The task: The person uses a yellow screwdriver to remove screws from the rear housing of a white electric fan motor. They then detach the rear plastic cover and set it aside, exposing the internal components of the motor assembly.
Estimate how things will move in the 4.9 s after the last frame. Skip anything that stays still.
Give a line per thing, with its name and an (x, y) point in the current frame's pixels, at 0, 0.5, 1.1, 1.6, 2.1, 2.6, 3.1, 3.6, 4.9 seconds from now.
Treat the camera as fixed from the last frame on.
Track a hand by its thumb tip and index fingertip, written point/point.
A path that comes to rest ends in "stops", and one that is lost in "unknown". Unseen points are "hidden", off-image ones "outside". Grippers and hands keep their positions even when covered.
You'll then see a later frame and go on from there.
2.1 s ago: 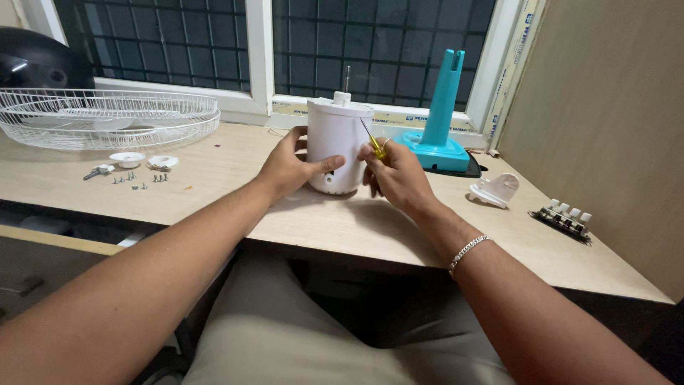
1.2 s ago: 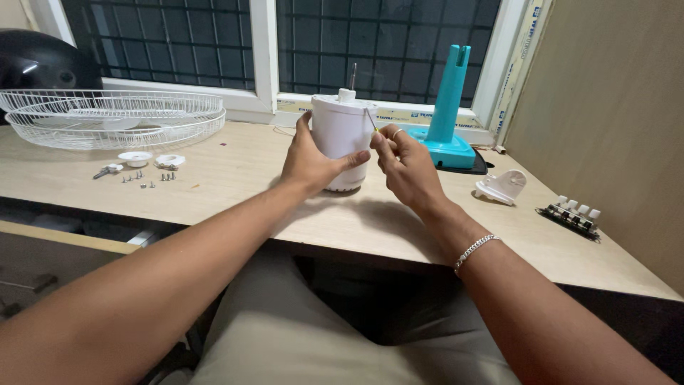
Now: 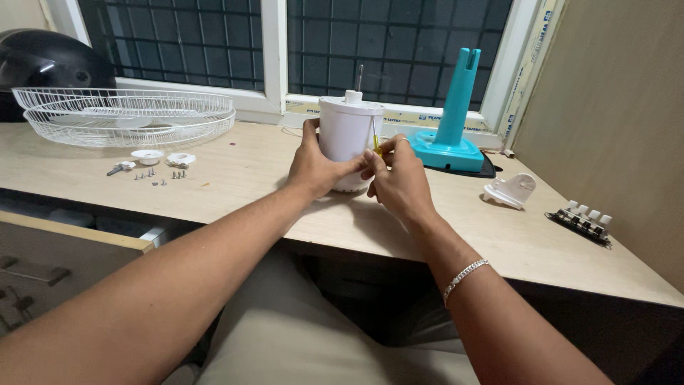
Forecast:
yellow screwdriver: (376, 145) (390, 141) (403, 125) (383, 139) (385, 140) (385, 135) (397, 132) (402, 126) (418, 130)
left hand: (369, 162)/(323, 123) (372, 165)/(325, 122) (368, 163)/(320, 124) (367, 163)/(321, 125) (366, 164)/(321, 125) (369, 165)/(324, 126) (368, 165)/(322, 126) (368, 165)/(323, 125) (354, 160)/(319, 116)
right hand: (369, 152)/(378, 156) (380, 145)/(393, 144) (401, 122)/(408, 122) (379, 144)/(386, 149) (378, 146)/(385, 146) (378, 142)/(387, 145) (396, 141)/(398, 132) (396, 134)/(404, 131) (399, 128)/(399, 144)

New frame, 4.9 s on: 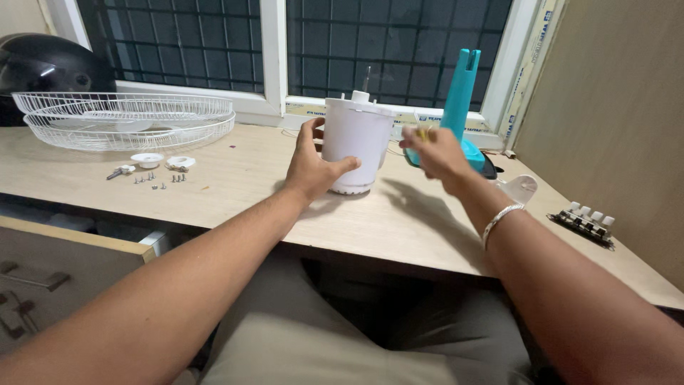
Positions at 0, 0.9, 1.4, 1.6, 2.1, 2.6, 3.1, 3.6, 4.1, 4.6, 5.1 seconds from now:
yellow screwdriver: (421, 133) (405, 148) (395, 139) (391, 139) (383, 137) (381, 131) (395, 133) (410, 135) (424, 136) hidden hidden
white vented plastic motor cover: (359, 104) (351, 105) (345, 104) (348, 104) (346, 103) (346, 103) (345, 103) (374, 102) (372, 101) (378, 76) (460, 123)
left hand: (358, 162)/(323, 119) (367, 163)/(326, 128) (365, 162)/(323, 128) (366, 164)/(321, 128) (363, 166)/(320, 129) (363, 168)/(319, 129) (364, 167)/(322, 128) (368, 173)/(328, 128) (367, 171)/(328, 126) (367, 172)/(329, 125) (364, 165)/(324, 126)
right hand: (403, 130)/(403, 146) (382, 145)/(393, 144) (392, 142)/(398, 137) (383, 142)/(392, 135) (379, 140)/(382, 137) (376, 131)/(382, 132) (377, 128)/(381, 127) (406, 118)/(411, 123) (401, 120)/(410, 97) (407, 83)/(409, 77) (483, 126)/(496, 125)

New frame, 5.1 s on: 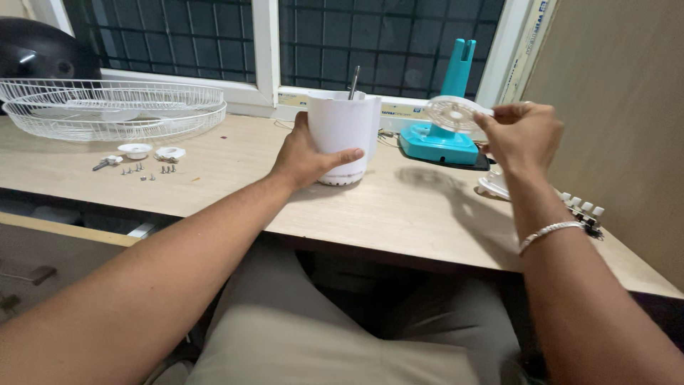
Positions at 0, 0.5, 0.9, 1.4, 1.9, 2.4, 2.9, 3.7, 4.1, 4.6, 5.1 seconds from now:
yellow screwdriver: hidden hidden hidden hidden hidden (536, 168) (537, 177) (491, 211) (491, 208) hidden hidden
white vented plastic motor cover: (456, 113) (493, 159) (519, 162) (514, 172) (512, 172) (507, 178) (513, 181) (528, 181) (539, 182) stops
left hand: (360, 155)/(319, 116) (360, 155)/(319, 115) (360, 154)/(319, 114) (360, 155)/(319, 115) (358, 156)/(318, 116) (360, 156)/(319, 116) (358, 155)/(319, 115) (359, 154)/(321, 113) (358, 153)/(318, 116) (350, 144)/(320, 116) (360, 170)/(323, 110)
right hand: (480, 116)/(493, 115) (513, 156)/(525, 154) (543, 159)/(556, 161) (548, 173)/(550, 193) (536, 161)/(550, 151) (507, 180)/(519, 182) (514, 191)/(520, 194) (469, 209)/(482, 190) (432, 108)/(436, 113) (382, 137)/(373, 147) (415, 105)/(385, 136)

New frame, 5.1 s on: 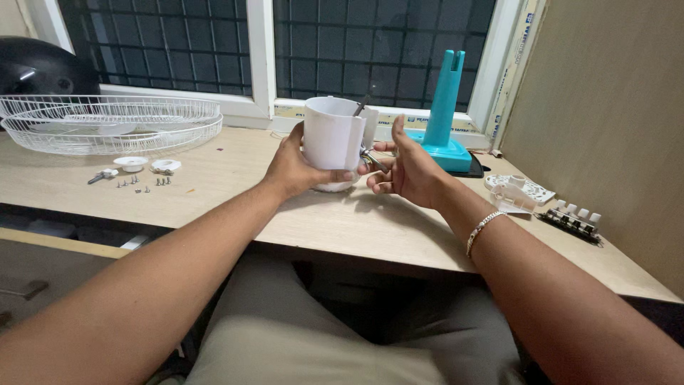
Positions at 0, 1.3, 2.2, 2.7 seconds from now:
white fan motor housing: (337, 142) (347, 142) stops
left hand: (352, 180)/(315, 123) (339, 191)/(334, 111) stops
right hand: (403, 116)/(376, 146) (400, 111)/(352, 146) (381, 133)/(360, 147) (385, 130)/(378, 134)

